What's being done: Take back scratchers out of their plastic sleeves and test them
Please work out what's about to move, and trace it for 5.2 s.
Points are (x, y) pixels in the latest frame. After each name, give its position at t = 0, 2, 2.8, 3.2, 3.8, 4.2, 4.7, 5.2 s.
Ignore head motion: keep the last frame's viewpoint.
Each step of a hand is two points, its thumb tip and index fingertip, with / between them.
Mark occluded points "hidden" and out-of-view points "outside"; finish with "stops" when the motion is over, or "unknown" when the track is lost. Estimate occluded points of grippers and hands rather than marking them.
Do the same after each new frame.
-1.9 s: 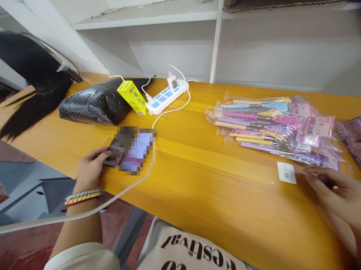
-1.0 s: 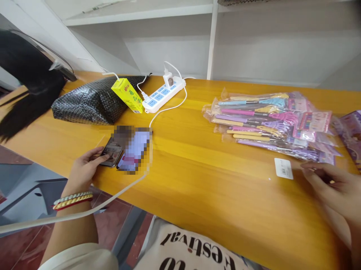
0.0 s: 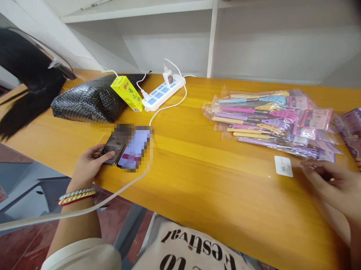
left hand: (115, 153)/(106, 146) (102, 148)/(103, 145) (103, 149)/(104, 146) (105, 153)/(104, 145) (110, 152)/(106, 145) (109, 152)/(106, 145) (104, 154)/(103, 146) (106, 157)/(103, 147)

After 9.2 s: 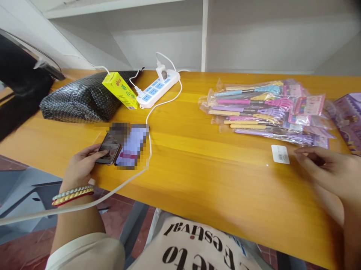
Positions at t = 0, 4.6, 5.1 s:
left hand: (109, 152)/(103, 145) (214, 239)/(205, 230) (251, 150)/(249, 117)
right hand: (302, 156)/(301, 153) (293, 153)/(284, 151) (278, 157)/(280, 144)

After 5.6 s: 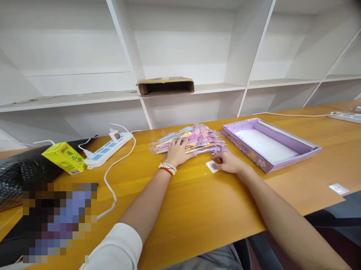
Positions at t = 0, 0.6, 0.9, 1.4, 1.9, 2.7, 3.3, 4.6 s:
pink back scratcher in clear plastic sleeve: (193, 144) (193, 144) (193, 144) (193, 144) (199, 145) (185, 160) (166, 177) (169, 175)
small white barcode label: (212, 167) (212, 167) (212, 167) (212, 167) (212, 167) (212, 167) (211, 168) (200, 156)
left hand: (196, 154)/(188, 138) (194, 157)/(187, 140) (194, 157)/(187, 140) (191, 149)/(187, 141) (188, 146)/(188, 142) (180, 170)/(183, 159) (166, 181)/(170, 170) (167, 179)/(170, 169)
right hand: (214, 165)/(214, 164) (224, 149)/(224, 145) (223, 149)/(224, 138) (219, 148)/(221, 139) (233, 137)/(237, 137) (215, 154)/(221, 157) (210, 171)/(212, 166) (198, 158)/(200, 156)

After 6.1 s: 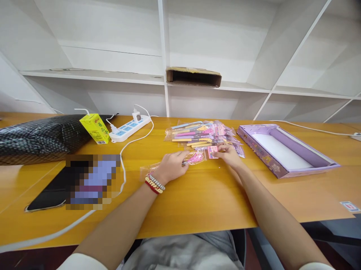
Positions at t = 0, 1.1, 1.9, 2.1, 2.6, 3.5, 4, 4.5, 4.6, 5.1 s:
pink back scratcher in clear plastic sleeve: (184, 161) (185, 159) (187, 159) (187, 159) (187, 160) (187, 160) (198, 157) (199, 155) (199, 152) (195, 133)
left hand: (185, 163)/(189, 153) (185, 162)/(188, 152) (186, 161)/(188, 152) (186, 161)/(188, 152) (186, 162)/(188, 153) (187, 162)/(189, 153) (184, 158)/(178, 149) (175, 157)/(170, 162) (174, 152)/(172, 157) (173, 127)/(170, 126)
right hand: (213, 153)/(217, 155) (217, 151)/(221, 145) (218, 156)/(218, 146) (217, 153)/(216, 146) (216, 151)/(216, 150) (212, 155)/(211, 153) (226, 146)/(227, 146) (226, 145)/(226, 146) (226, 145)/(226, 146) (221, 134)/(220, 134)

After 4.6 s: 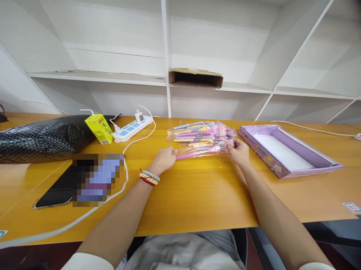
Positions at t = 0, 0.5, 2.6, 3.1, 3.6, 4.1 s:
pink back scratcher in clear plastic sleeve: (201, 152) (197, 133) stops
left hand: (176, 151)/(173, 157) (175, 127)/(172, 126) unknown
right hand: (227, 145)/(228, 146) (222, 134)/(222, 135) (261, 150)/(269, 145) (264, 150)/(271, 146) (261, 148)/(264, 144) (207, 138)/(205, 134)

